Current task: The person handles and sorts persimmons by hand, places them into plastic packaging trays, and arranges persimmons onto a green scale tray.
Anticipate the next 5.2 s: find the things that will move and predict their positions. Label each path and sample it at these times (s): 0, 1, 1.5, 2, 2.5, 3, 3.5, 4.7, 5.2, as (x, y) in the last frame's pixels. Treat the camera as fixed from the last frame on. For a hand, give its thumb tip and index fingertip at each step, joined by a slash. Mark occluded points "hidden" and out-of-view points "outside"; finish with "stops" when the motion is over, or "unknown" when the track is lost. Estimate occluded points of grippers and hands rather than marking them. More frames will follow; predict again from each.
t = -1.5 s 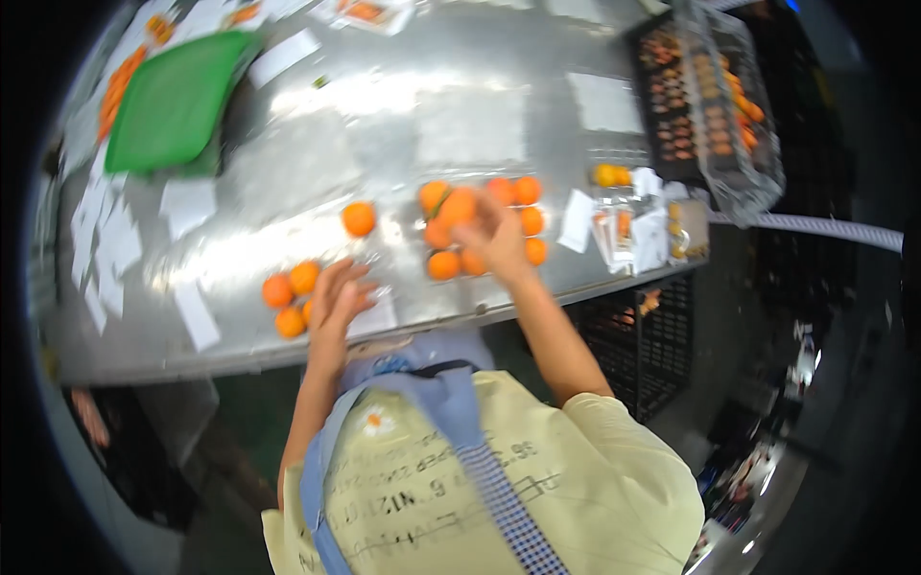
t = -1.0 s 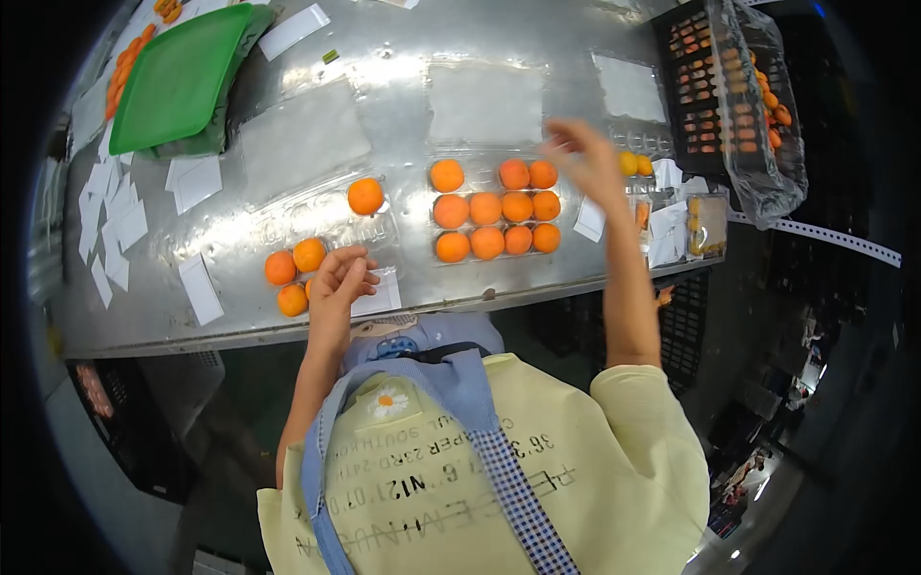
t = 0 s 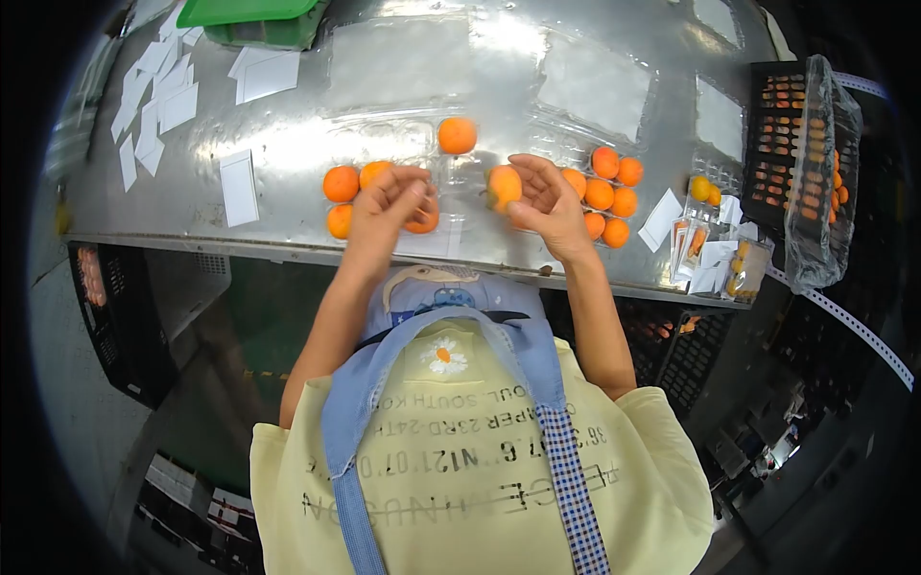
orange persimmon: (505, 187) (460, 211) stops
orange persimmon: (540, 178) (536, 178) (542, 180) (475, 231) (460, 231) (481, 227) (466, 207) (475, 210) (869, 199)
left hand: (420, 185)/(427, 174) (360, 193)/(365, 181) (390, 197)/(396, 186) (451, 191)/(492, 219) (439, 185)/(485, 221) (474, 222)/(488, 200) (480, 241)/(465, 182) (440, 188)/(462, 176) (472, 212)/(479, 205)
right hand: (509, 206)/(511, 162) (527, 190)/(540, 155) (540, 195)/(555, 156) (465, 230)/(472, 203) (475, 219)/(466, 206) (511, 187)/(499, 176) (480, 210)/(476, 184) (470, 236)/(486, 183) (855, 190)/(854, 181)

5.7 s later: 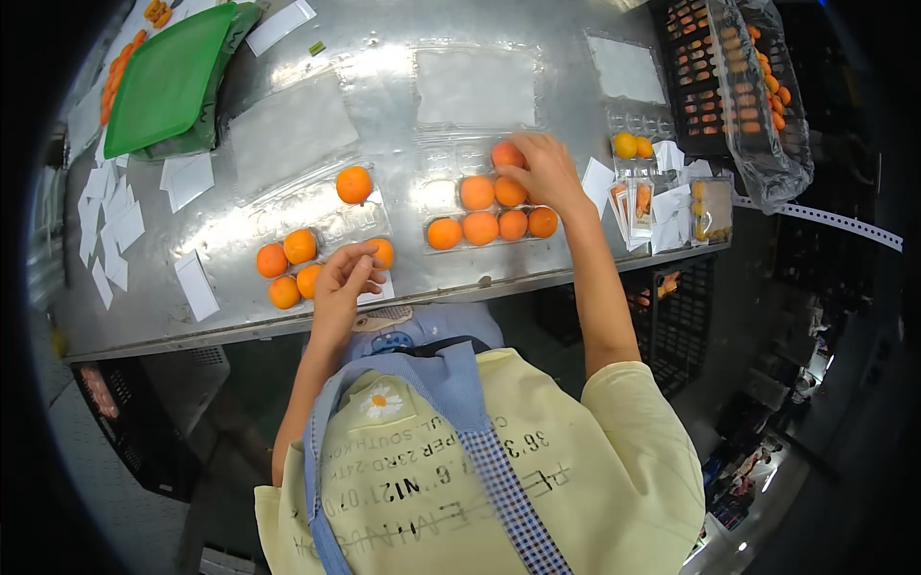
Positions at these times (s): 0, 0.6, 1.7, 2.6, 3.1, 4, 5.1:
orange persimmon: (507, 157) (510, 155) (356, 250) hidden hidden hidden hidden
orange persimmon: (536, 156) (536, 156) (536, 156) (538, 156) (521, 171) (447, 238) (557, 119)
left hand: (367, 259)/(375, 249) (365, 257)/(372, 246) (317, 236)/(366, 228) (432, 207)/(414, 196) (410, 223)/(392, 208) (455, 270)/(432, 211) (360, 237)/(379, 213)
right hand: (511, 167)/(514, 137) (514, 164)/(510, 130) (371, 272)/(362, 224) (542, 162)/(543, 135) (524, 178)/(530, 154) (465, 219)/(437, 219) (577, 106)/(544, 110)

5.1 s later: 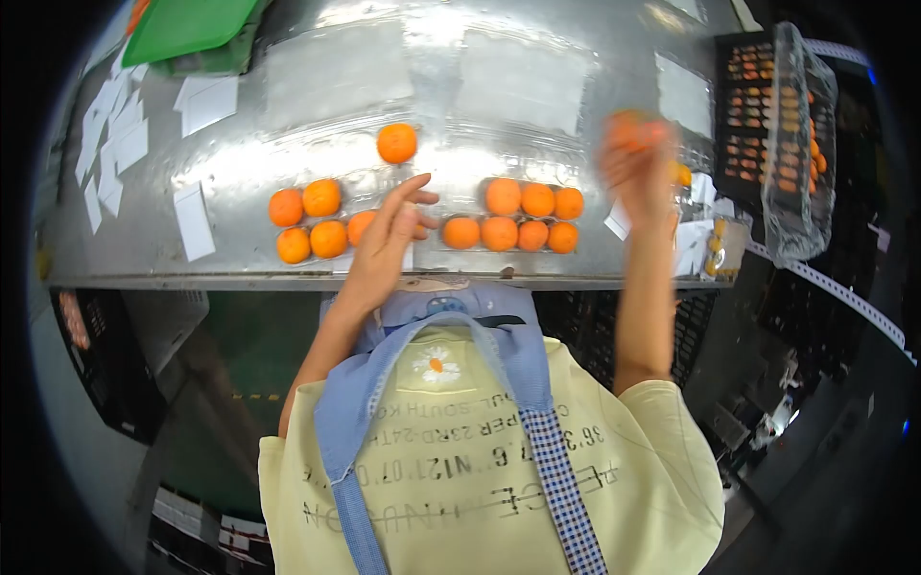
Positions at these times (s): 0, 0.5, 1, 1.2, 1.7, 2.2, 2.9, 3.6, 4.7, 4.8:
orange persimmon: (502, 197) (502, 197) (505, 197) (498, 206) (421, 210) (433, 210) (421, 199) (344, 151) (354, 151) (354, 151)
orange persimmon: (498, 233) (498, 233) (498, 233) (498, 233) (498, 233) (498, 233) (498, 233) (498, 233) (505, 232) (520, 229)
left hand: (409, 203)/(431, 181) (425, 197)/(442, 192) (435, 216)/(441, 200) (461, 219)/(457, 193) (389, 182)/(442, 188) (409, 188)/(447, 189) (430, 214)/(391, 175) (253, 239)/(244, 228) (389, 234)/(383, 220) (422, 244)/(416, 223)
right hand: (659, 127)/(623, 120) (521, 218)/(522, 175) (507, 214)/(515, 166) (502, 226)/(511, 171) (462, 213)/(460, 174) (432, 233)/(434, 180) (421, 229)/(424, 175) (352, 162)/(343, 137) (513, 250)/(510, 213) (523, 254)/(520, 212)

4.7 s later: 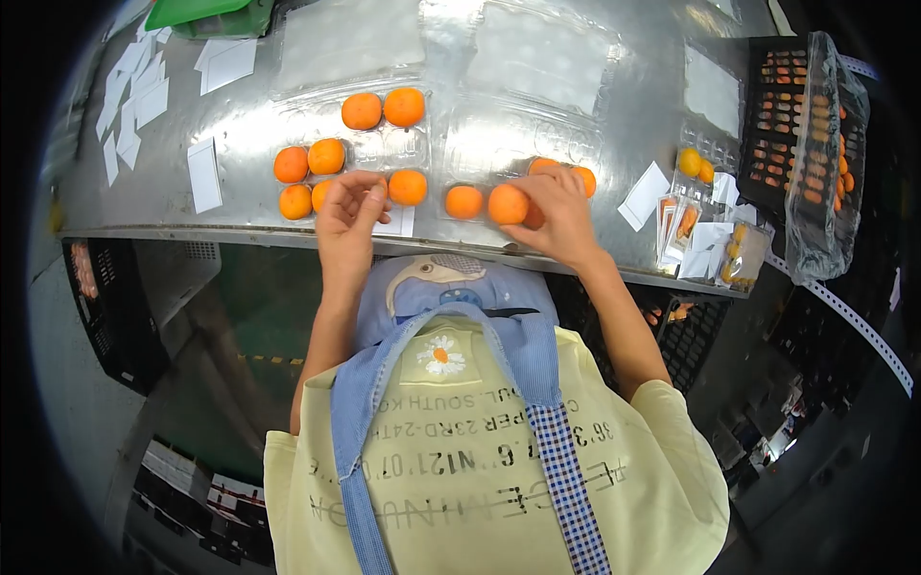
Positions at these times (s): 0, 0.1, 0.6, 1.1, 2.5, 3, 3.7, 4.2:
orange persimmon: (508, 204) (522, 201) (537, 225) (553, 234) hidden hidden hidden hidden
orange persimmon: (463, 201) (463, 201) (463, 201) (463, 201) (477, 222) (495, 227) (490, 228) (440, 194)
left hand: (381, 191)/(378, 177) (414, 204)/(411, 182) (527, 258)/(527, 212) (547, 237)/(550, 208) (463, 222)/(462, 203) (472, 217)/(494, 211) (461, 216)/(477, 208) (333, 202)/(363, 194)
right hand: (513, 223)/(512, 182) (522, 226)/(522, 182) (548, 259)/(535, 207) (566, 266)/(560, 212) (483, 245)/(483, 203) (521, 231)/(514, 206) (495, 248)/(493, 204) (462, 193)/(437, 186)

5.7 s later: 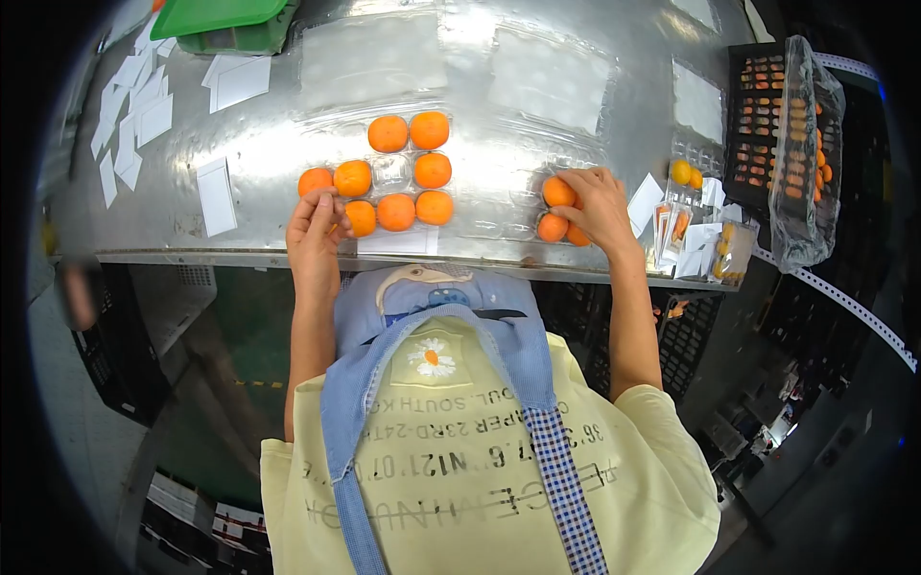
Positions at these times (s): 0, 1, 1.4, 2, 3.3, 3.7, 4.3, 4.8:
orange persimmon: (560, 191) (464, 227) (427, 215) (442, 198) (450, 212) (443, 205) (376, 208) (341, 212)
left hand: (324, 195)/(334, 190) (454, 200)/(481, 214) (399, 185)/(459, 217) (415, 197)/(449, 184) (456, 247)/(444, 191) (419, 233)/(415, 186) (326, 198)/(372, 189) (293, 187)/(342, 187)
right hand: (562, 208)/(564, 176) (479, 250)/(483, 183) (472, 219)/(464, 184) (476, 202)/(458, 177) (477, 183)/(448, 199) (446, 235)/(447, 178) (380, 249)/(371, 183) (330, 249)/(301, 190)

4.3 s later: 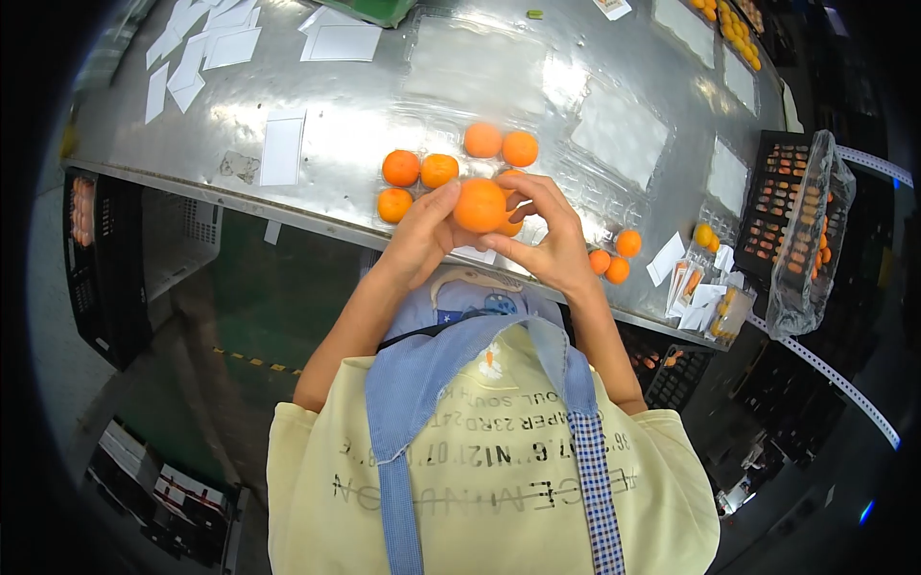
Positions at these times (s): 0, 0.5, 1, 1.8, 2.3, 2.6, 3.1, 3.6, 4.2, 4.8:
orange persimmon: (481, 206) (443, 199) (413, 124) (446, 134) stops
orange persimmon: (629, 243) (629, 243) (629, 243) (629, 243) (629, 243) (629, 243) (631, 243) (611, 250) (577, 253) (843, 269)
left hand: (454, 181)/(492, 187) (413, 160)/(454, 176) (341, 144)/(347, 136) (370, 152)/(377, 142) (398, 164)/(403, 156) (406, 175)/(408, 163) (454, 187)/(456, 176) (595, 285)/(619, 227) (581, 285)/(599, 236) (568, 261)/(574, 212)
right hand: (491, 242)/(501, 181) (444, 229)/(436, 165) (408, 142)/(417, 102) (441, 146)/(451, 115) (485, 157)/(486, 120) (540, 170)/(557, 134) (626, 242)/(647, 242) (624, 265)/(624, 231) (599, 261)/(588, 232) (836, 290)/(828, 262)

